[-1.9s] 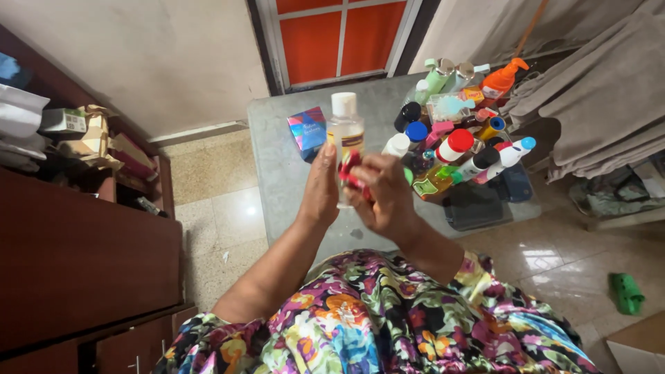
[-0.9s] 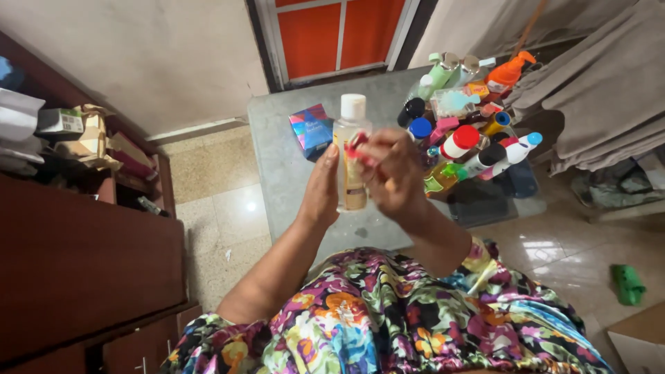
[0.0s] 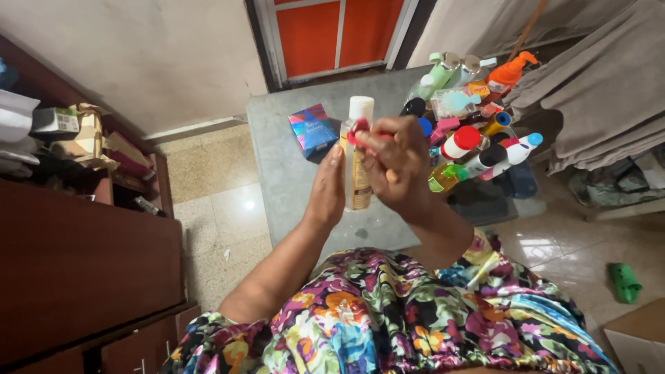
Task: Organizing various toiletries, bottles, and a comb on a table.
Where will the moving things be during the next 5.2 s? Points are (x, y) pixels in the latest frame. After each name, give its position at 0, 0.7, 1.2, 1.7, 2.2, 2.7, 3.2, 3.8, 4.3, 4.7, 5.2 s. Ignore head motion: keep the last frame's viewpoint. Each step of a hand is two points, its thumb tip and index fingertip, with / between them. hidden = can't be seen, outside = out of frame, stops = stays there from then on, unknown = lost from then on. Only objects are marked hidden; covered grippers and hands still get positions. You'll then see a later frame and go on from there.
clear conditioner bottle with yellow label and white cap: (357, 155) (346, 145) (344, 146) (345, 152) (346, 151) (347, 147) (345, 151) (348, 157) (355, 163) (357, 166) (359, 175)
red patterned cloth: (363, 137) (343, 188) (343, 185) (344, 184) (345, 187) (343, 179) (339, 181) (365, 171) (369, 177) (369, 179) (382, 191)
left hand: (334, 151)/(357, 139) (320, 143)/(354, 142) (320, 142)/(354, 141) (325, 149)/(355, 146) (328, 148)/(354, 138) (326, 144)/(355, 146) (325, 147)/(349, 145) (333, 155)/(348, 141) (340, 162)/(358, 148) (345, 162)/(360, 150) (355, 181)/(368, 164)
right hand: (355, 153)/(354, 139) (346, 198)/(343, 188) (347, 194)/(344, 184) (348, 193)/(345, 182) (348, 196)/(345, 186) (347, 191)/(342, 178) (343, 187)/(336, 178) (364, 149)/(363, 135) (368, 157)/(369, 147) (365, 158)/(365, 147) (389, 155)/(384, 147)

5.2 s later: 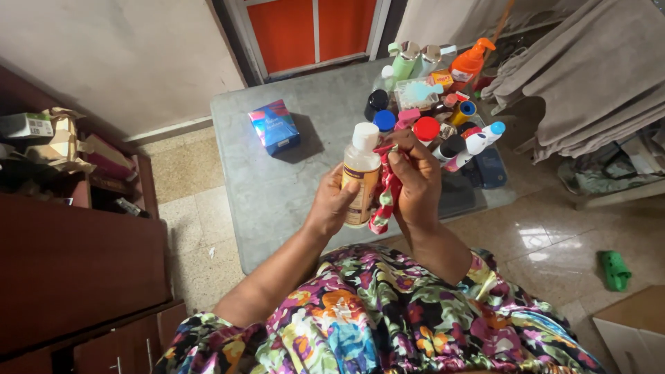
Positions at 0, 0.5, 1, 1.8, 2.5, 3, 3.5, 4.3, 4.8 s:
red patterned cloth: (386, 192) (375, 168) (386, 195) (379, 186) (383, 193) (381, 192) (389, 197) (381, 196) (369, 167)
left hand: (356, 183)/(368, 164) (369, 176)/(364, 155) (349, 180)/(372, 173) (344, 168)/(365, 158) (356, 183)/(369, 164) (360, 179)/(367, 167) (339, 183)/(375, 187) (342, 173)/(366, 171) (348, 171)/(365, 163)
right hand: (390, 156)/(385, 148) (368, 160)/(369, 150) (389, 161)/(388, 155) (381, 158)/(381, 148) (389, 158)/(386, 151) (381, 165)/(380, 157) (395, 157)/(386, 150) (383, 162)/(380, 155) (367, 170)/(368, 158)

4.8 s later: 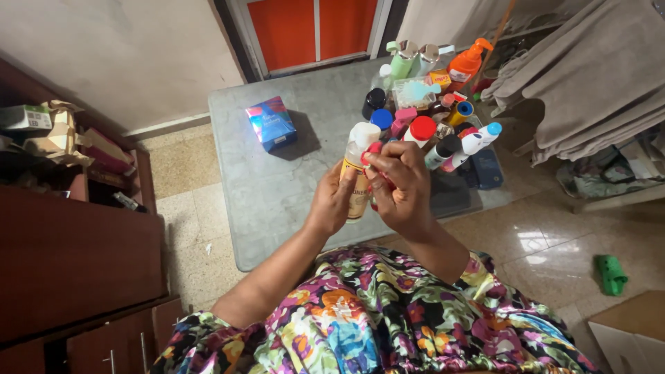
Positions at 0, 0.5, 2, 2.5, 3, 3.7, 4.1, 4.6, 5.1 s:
clear conditioner bottle with yellow label and white cap: (359, 172) (356, 180) (359, 177) (366, 187) (362, 187) (357, 171) (347, 149) (329, 140) (337, 148)
red patterned cloth: (373, 164) (389, 194) (386, 194) (399, 186) (402, 195) (394, 179) (353, 188) (354, 182) (363, 213)
left hand: (351, 168)/(368, 160) (338, 173)/(370, 180) (352, 176)/(368, 164) (361, 194)/(375, 181) (366, 205)/(367, 177) (350, 170)/(364, 155) (335, 145)/(355, 142) (324, 140)/(334, 134) (326, 155)/(339, 137)
right hand: (370, 167)/(371, 155) (391, 156)/(382, 147) (390, 160)/(387, 152) (395, 162)/(390, 154) (392, 170)/(384, 162) (397, 145)/(393, 140) (347, 197)/(354, 188) (350, 192)/(354, 180) (373, 166)/(361, 162)

